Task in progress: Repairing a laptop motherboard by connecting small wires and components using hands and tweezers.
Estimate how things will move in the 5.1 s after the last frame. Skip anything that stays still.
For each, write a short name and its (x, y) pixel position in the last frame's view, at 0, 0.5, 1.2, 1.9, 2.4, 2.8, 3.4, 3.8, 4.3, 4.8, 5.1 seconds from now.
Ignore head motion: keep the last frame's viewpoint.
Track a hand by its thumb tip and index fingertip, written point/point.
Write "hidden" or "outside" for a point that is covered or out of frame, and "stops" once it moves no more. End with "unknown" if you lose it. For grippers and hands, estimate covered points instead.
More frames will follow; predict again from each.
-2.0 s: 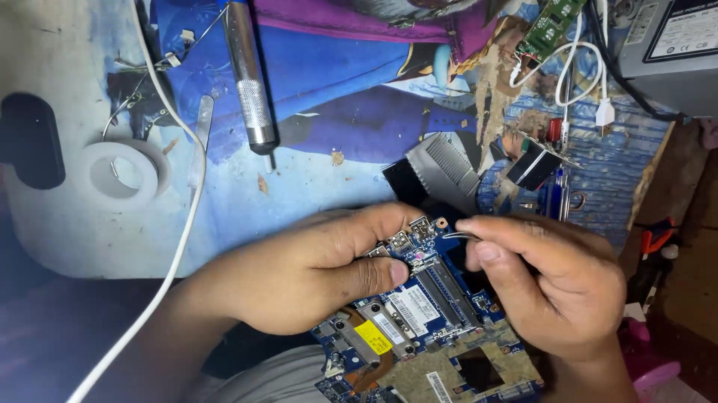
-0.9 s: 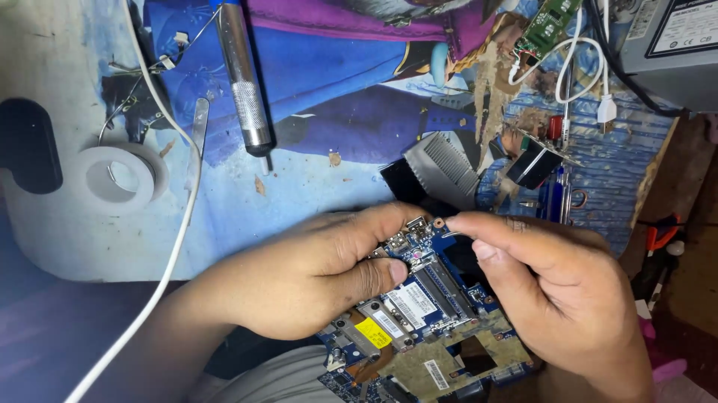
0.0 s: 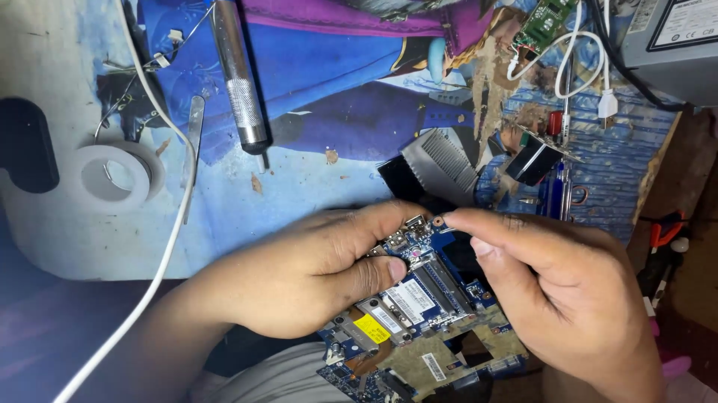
curved metal tweezers: (458, 231) (458, 231) (455, 228) (462, 229) (449, 244) (447, 240) stops
left hand: (406, 264)/(441, 233) (404, 263)/(438, 231) (405, 265)/(437, 233) (403, 263)/(439, 230) (402, 261)/(435, 228) (402, 260)/(438, 227) (401, 255)/(436, 219) stops
right hand: (481, 248)/(454, 213) (478, 245)/(458, 215) (471, 242)/(454, 214) (480, 236)/(468, 213) (471, 228)/(456, 225) (475, 225)/(449, 222) (467, 233)/(450, 224) (453, 218)/(446, 222) (463, 226)/(450, 220) (470, 220)/(451, 221) (465, 224)/(452, 219)

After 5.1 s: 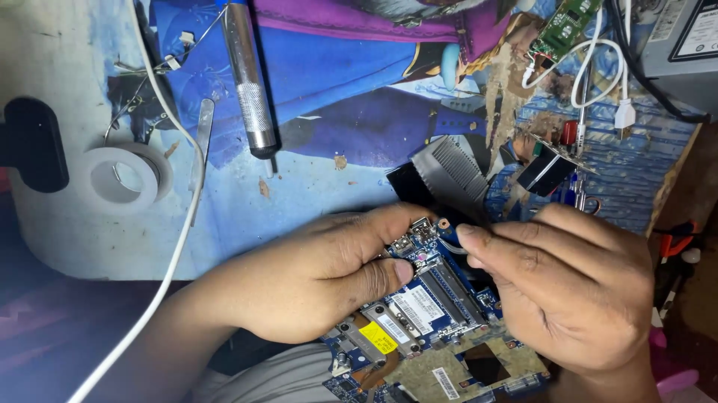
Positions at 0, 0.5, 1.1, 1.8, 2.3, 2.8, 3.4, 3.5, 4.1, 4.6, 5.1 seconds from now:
blue laptop motherboard: (427, 329) (429, 328) (431, 334) (434, 330) (433, 314) (430, 303) stops
curved metal tweezers: (457, 250) (456, 249) (454, 251) (460, 242) (469, 230) (454, 222) (447, 217) stops
left hand: (411, 267)/(448, 232) (411, 267)/(446, 228) (414, 271)/(446, 239) (416, 266)/(442, 238) (418, 240)/(441, 216) (413, 230)/(435, 206) (416, 227)/(439, 198) (415, 228)/(436, 199) (417, 228)/(437, 199) (415, 228)/(435, 198) (418, 228)/(437, 204)
right hand: (477, 235)/(464, 230) (482, 232)/(464, 229) (470, 242)/(460, 233) (481, 244)/(472, 222) (503, 243)/(490, 217) (463, 262)/(470, 232) (461, 254)/(462, 226) (462, 252)/(463, 225) (462, 250)/(458, 228) (465, 247)/(459, 230) (455, 256)/(459, 230)

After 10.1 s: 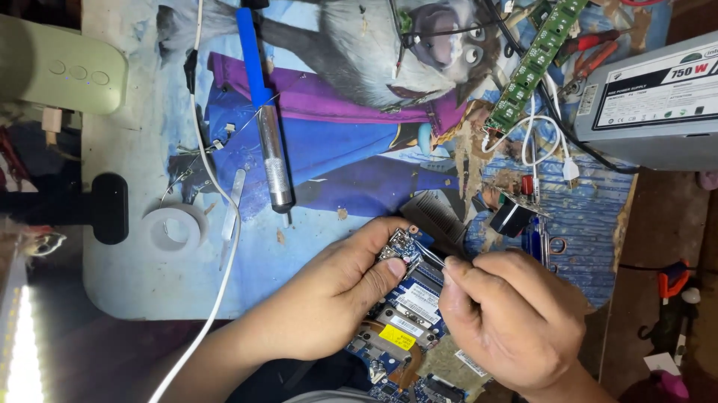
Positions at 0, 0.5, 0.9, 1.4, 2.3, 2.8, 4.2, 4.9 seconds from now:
curved metal tweezers: (435, 259) (432, 262) (433, 263) (430, 266) (427, 265) (428, 266) (424, 270) (420, 270)
right hand: (444, 286)/(451, 267) (441, 286)/(448, 269) (442, 293)/(449, 273) (439, 286)/(445, 272) (436, 289)/(443, 275) (436, 289)/(443, 274) (432, 300)/(441, 279) (428, 294)/(435, 279)

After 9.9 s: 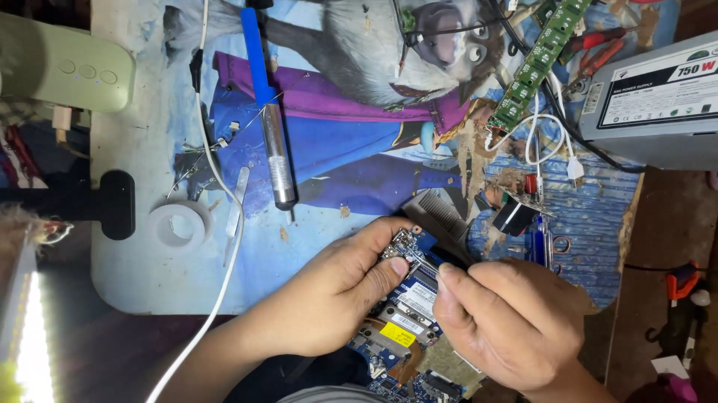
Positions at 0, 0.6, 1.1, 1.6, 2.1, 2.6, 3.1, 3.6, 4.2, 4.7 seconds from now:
right hand: (437, 293)/(447, 273) (438, 290)/(445, 274) (434, 292)/(443, 273) (435, 289)/(443, 275) (433, 294)/(443, 275) (431, 297)/(438, 277) (430, 295)/(438, 278) (430, 306)/(438, 281) (428, 298)/(435, 280) (429, 293)/(437, 282)

